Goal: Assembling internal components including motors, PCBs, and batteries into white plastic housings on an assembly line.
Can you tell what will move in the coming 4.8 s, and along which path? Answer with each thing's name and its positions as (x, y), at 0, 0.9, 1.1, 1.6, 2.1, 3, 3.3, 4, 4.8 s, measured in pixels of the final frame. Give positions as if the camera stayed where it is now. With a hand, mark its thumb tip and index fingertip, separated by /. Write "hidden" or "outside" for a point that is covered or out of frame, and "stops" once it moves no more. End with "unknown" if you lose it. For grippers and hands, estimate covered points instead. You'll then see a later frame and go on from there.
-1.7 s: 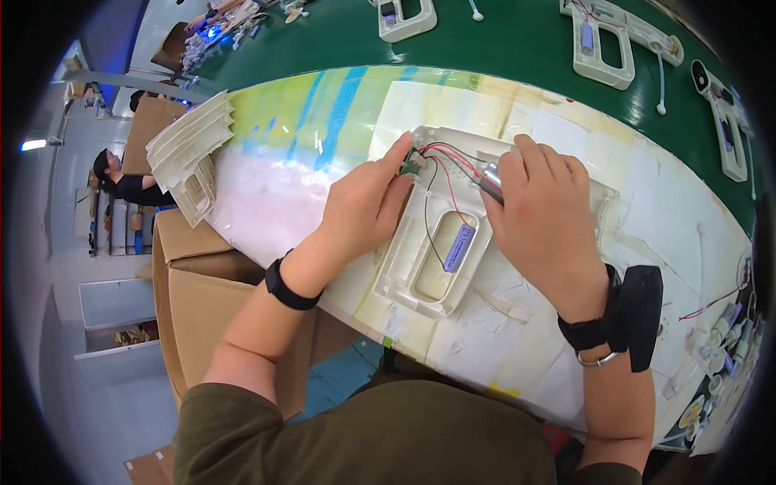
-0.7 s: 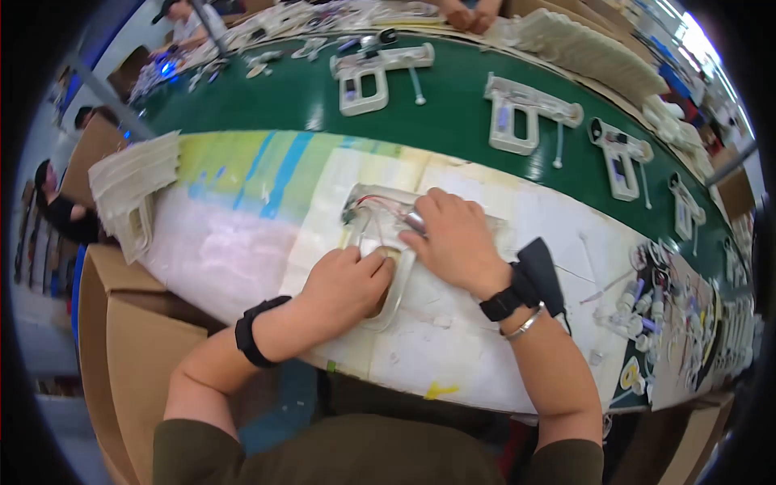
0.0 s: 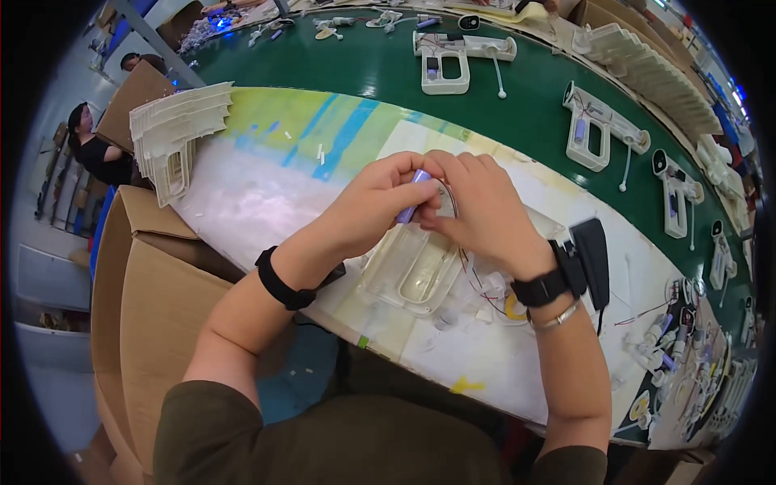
white plastic toy gun housing: (443, 242) (443, 242) (443, 242) (443, 242) (443, 242) (443, 242) (464, 239) (466, 256) (452, 252)
wired motor assembly with circuit board, purple battery and LED ring: (434, 194) (426, 190) (425, 191) (472, 213) (458, 215) (457, 218) (478, 209) (467, 224) (459, 229)
left hand: (435, 199)/(440, 184) (404, 260)/(416, 228) (408, 256)/(421, 222) (449, 306)/(468, 300) (448, 109)/(470, 134) (532, 266)/(525, 262) (454, 223)/(471, 169) (437, 250)/(457, 192) (508, 281)/(500, 268)
right hand: (440, 207)/(435, 179) (442, 207)/(438, 205) (438, 217)/(436, 207) (506, 320)/(523, 280) (508, 320)/(533, 290) (543, 265)/(564, 238) (564, 233)/(571, 249) (552, 255)/(568, 263) (555, 267)/(551, 252)

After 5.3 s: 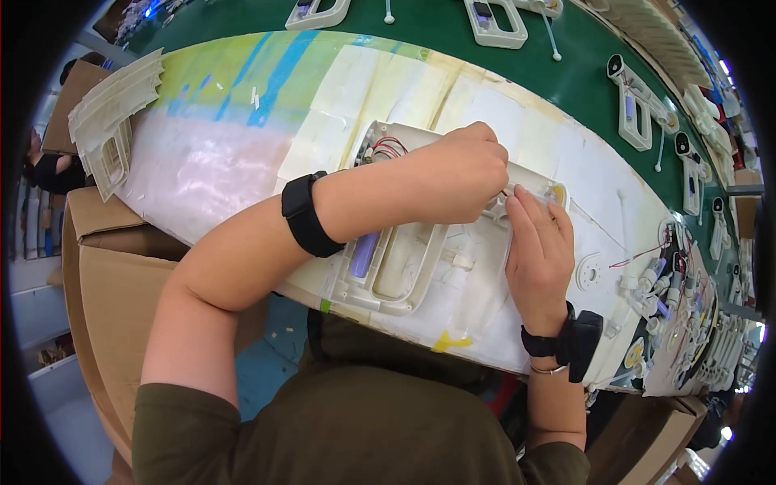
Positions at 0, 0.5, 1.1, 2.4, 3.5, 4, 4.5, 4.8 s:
white plastic toy gun housing: (430, 218) (432, 207) (433, 203) (444, 207) (453, 76) outside outside outside
wired motor assembly with circuit board, purple battery and LED ring: (406, 155) (440, 163) (428, 171) (464, 182) (464, 51) outside outside outside
left hand: (484, 194)/(482, 192) (404, 167)/(431, 115) (390, 185)/(398, 163) (409, 180)/(438, 133) (408, 102)/(415, 112) (216, 5)/(228, 9) (187, 17)/(170, 17) (127, 116)/(118, 90)
right hand: (515, 221)/(514, 197) (529, 229)/(533, 203) (447, 190)/(445, 162) (445, 204)/(451, 199) (503, 103)/(505, 84) (488, 195)/(488, 168) (470, 192)/(471, 167) (464, 178)/(467, 154)

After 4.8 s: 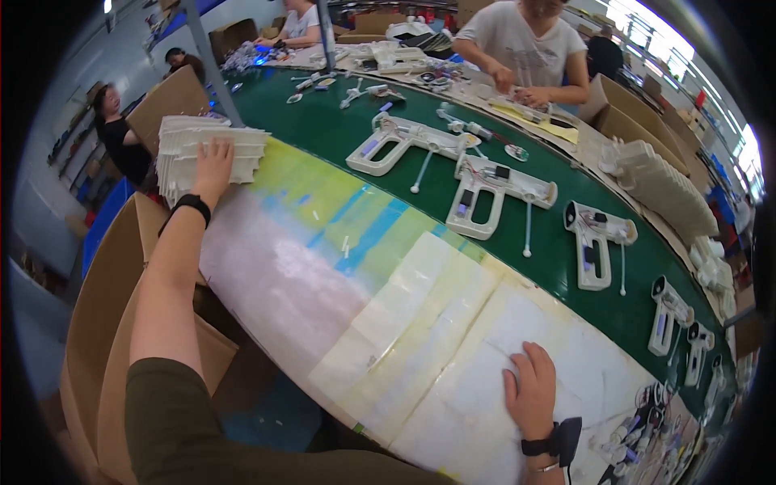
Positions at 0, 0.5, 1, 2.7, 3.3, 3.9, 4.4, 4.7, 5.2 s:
white plastic toy gun housing: (209, 155) (386, 284) (446, 348) (442, 334) (442, 334) (429, 330) (428, 333) (428, 333) (424, 326)
wired motor assembly with circuit board, purple battery and LED ring: (478, 130) (478, 130) (494, 142) (569, 484) (497, 329) (468, 312) (486, 334) (479, 311) (455, 304)
left hand: (225, 176)/(227, 144) (393, 270)/(408, 224) (503, 154)/(508, 145) (627, 396)/(654, 341) (438, 296)/(445, 284) (399, 293)/(420, 261) (351, 321)/(367, 260) (375, 292)/(395, 253) (384, 286)/(401, 254)
right hand: (509, 374)/(517, 358) (513, 367)/(527, 349) (505, 369)/(524, 344) (521, 470)/(542, 445) (487, 344)/(495, 326) (463, 321)/(475, 311) (476, 350)/(487, 324) (474, 326)/(486, 301) (454, 323)/(465, 302)

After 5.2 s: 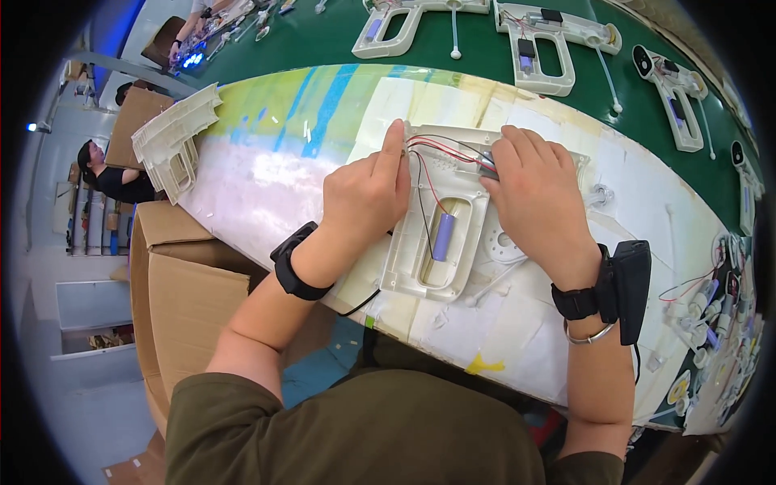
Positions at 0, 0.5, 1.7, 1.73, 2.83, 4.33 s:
white plastic toy gun housing: (458, 196) (463, 200) (465, 216) (466, 216) (453, 221) (457, 231)
wired motor assembly with circuit board, purple battery and LED ring: (489, 161) (489, 162) (490, 172) (490, 173) (477, 183) (518, 221)
left hand: (399, 164)/(401, 121) (396, 179)/(397, 135) (392, 202)/(382, 158) (391, 206)/(381, 162) (391, 198)/(380, 159) (504, 215)/(527, 198)
right hand: (494, 185)/(500, 155) (491, 179)/(500, 162) (491, 184)/(500, 168) (492, 187)/(498, 167) (485, 196)/(490, 172) (585, 257)/(601, 227)

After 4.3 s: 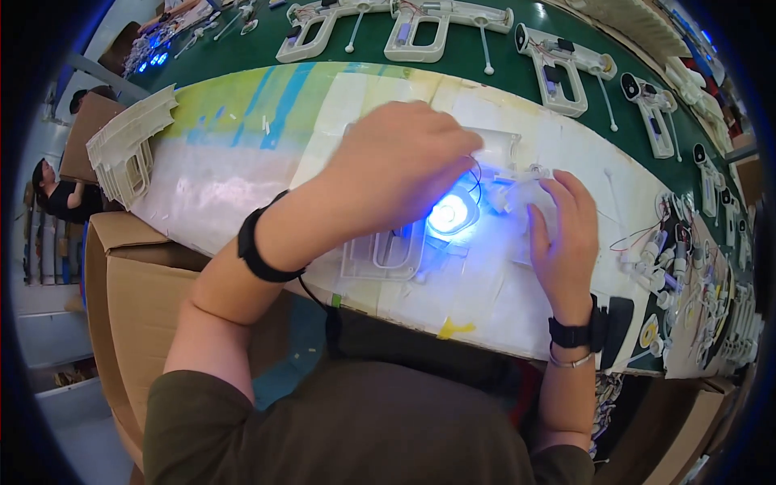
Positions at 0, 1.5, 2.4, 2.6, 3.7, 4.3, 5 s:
white plastic toy gun housing: (418, 200) (418, 200) (418, 200) (418, 200) (418, 200) (419, 184) (414, 182)
wired motor assembly with circuit board, purple battery and LED ring: (467, 176) (435, 153) (455, 163) (468, 165) (431, 145) (436, 152) (438, 159)
left hand: (453, 173)/(472, 155) (356, 156)/(335, 168) (428, 154)/(434, 130) (445, 168)/(456, 149) (500, 168)/(506, 140) (416, 192)/(431, 132) (414, 201)/(432, 135)
right hand: (531, 214)/(541, 182) (511, 209)/(514, 177) (458, 227)/(459, 214) (556, 156)/(547, 140) (518, 154)/(540, 129) (520, 154)/(538, 175) (530, 166)/(544, 185)

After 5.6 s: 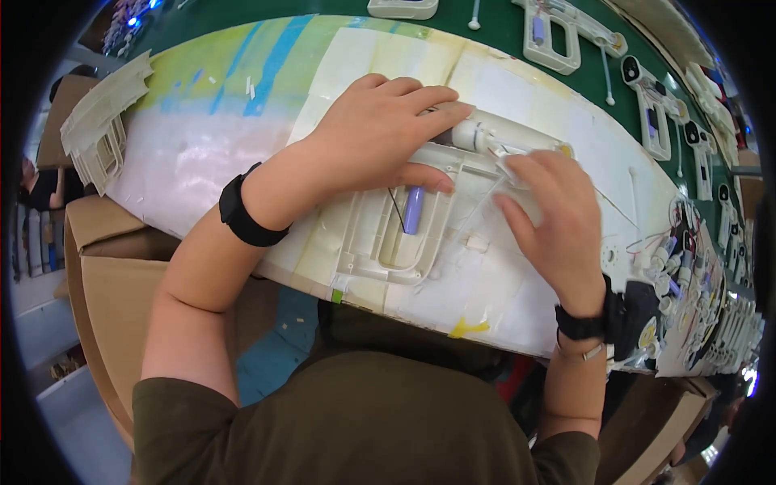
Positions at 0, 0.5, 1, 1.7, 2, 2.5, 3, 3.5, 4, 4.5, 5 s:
white plastic toy gun housing: (439, 170) (446, 167) (435, 159) (421, 148) stops
wired motor assembly with circuit board, purple battery and LED ring: (461, 133) (484, 130) (478, 116) (463, 108) (449, 99) (424, 100) (403, 101) (396, 101) (425, 105) (444, 87) (424, 125)
left hand: (433, 181)/(459, 110) (500, 163)/(494, 151) (513, 135)/(505, 132) (410, 200)/(413, 186) (403, 178)/(404, 163) (374, 156)/(374, 132) (362, 165)/(371, 129) (370, 174)/(374, 146) (372, 140)/(394, 113) (386, 118)/(399, 110) (386, 159)/(395, 150)
right hand: (529, 180)/(534, 156) (566, 162)/(562, 139) (568, 145)/(557, 128) (537, 174)/(524, 137) (534, 180)/(528, 139) (410, 138)/(392, 86) (414, 118)/(402, 115) (416, 123)/(400, 120) (449, 125)/(446, 94) (464, 103)/(470, 86) (442, 135)/(450, 113)

